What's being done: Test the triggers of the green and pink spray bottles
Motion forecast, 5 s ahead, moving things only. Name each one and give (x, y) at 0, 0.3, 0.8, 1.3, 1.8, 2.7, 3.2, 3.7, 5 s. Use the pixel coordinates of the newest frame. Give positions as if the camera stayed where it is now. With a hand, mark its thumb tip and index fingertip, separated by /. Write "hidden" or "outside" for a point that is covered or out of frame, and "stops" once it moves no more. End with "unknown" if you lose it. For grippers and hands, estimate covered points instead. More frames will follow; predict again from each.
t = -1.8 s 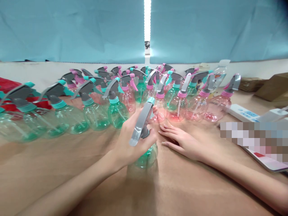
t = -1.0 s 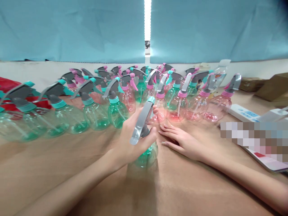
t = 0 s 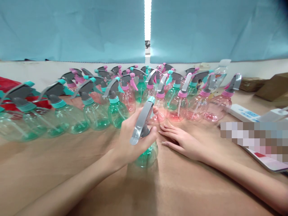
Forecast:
left hand: (153, 128)/(158, 113) (152, 128)/(157, 120) (152, 129)/(156, 123) (154, 126)/(156, 120) (153, 126)/(156, 115) (152, 126)/(156, 114) (151, 127)/(156, 113) (151, 128)/(158, 117) (161, 130)/(155, 107)
right hand: (164, 143)/(158, 133) (164, 143)/(157, 133) (165, 143)/(157, 133) (165, 143)/(157, 133) (165, 143)/(157, 133) (164, 143)/(158, 134) (165, 143)/(158, 133) (165, 143)/(157, 133) (140, 164)/(140, 133)

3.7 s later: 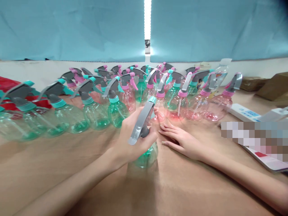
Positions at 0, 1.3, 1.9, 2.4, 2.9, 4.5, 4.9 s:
green spray bottle: (144, 139) (145, 138) (141, 111) (137, 106) (137, 102) stops
pink spray bottle: (160, 101) (160, 101) (160, 101) (160, 101) (160, 101) (162, 139) (154, 140)
left hand: (151, 128)/(158, 117) (161, 130)/(155, 107) (116, 143)/(116, 133) (124, 137)/(126, 132) (136, 135)/(138, 131) (176, 128)/(177, 109) (159, 127)/(167, 117)
right hand: (165, 143)/(157, 133) (140, 164)/(140, 133) (137, 119)/(144, 111) (133, 112)/(140, 107) (161, 108)/(163, 102) (152, 165)/(154, 137) (170, 151)/(165, 131)

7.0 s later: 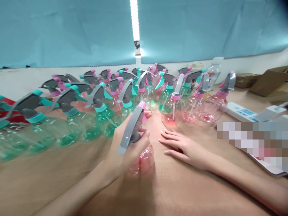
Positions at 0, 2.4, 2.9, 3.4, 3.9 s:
left hand: (148, 131)/(152, 114) (144, 133)/(151, 128) (145, 135)/(150, 120) stops

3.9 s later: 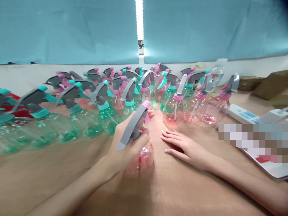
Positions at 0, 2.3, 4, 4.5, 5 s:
left hand: (147, 131)/(153, 120) (148, 132)/(153, 131) (148, 131)/(151, 129) (151, 131)/(151, 132) (149, 131)/(151, 127)

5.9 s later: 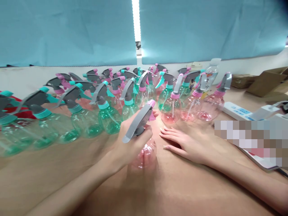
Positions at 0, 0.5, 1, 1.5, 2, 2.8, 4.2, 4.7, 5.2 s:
left hand: (148, 131)/(152, 125) (147, 130)/(151, 126) (146, 133)/(151, 118) (146, 132)/(151, 121) (147, 132)/(153, 118) (147, 132)/(155, 114) (145, 131)/(146, 128) (147, 131)/(152, 122) (154, 128)/(156, 108)

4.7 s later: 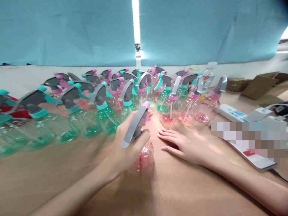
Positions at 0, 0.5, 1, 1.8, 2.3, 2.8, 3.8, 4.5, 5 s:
pink spray bottle: (139, 142) (147, 141) (160, 134) (156, 112) (151, 106) (151, 103) stops
pink spray bottle: (172, 103) (172, 103) (172, 103) (172, 103) (172, 103) (172, 103) (169, 103) (179, 122) (159, 148)
left hand: (146, 132)/(150, 123) (152, 129)/(154, 109) (166, 120)/(162, 107) (141, 144)/(141, 137) (141, 145)/(142, 142) (141, 142)/(142, 142) (166, 128)/(165, 127) (173, 124)/(167, 119) (183, 133)/(175, 116)
right hand: (163, 149)/(157, 137) (165, 152)/(157, 136) (153, 152)/(151, 132) (152, 123)/(157, 112) (150, 114)/(152, 104) (150, 112)/(151, 94) (165, 103)/(170, 99) (177, 122)/(184, 119) (152, 167)/(151, 142)

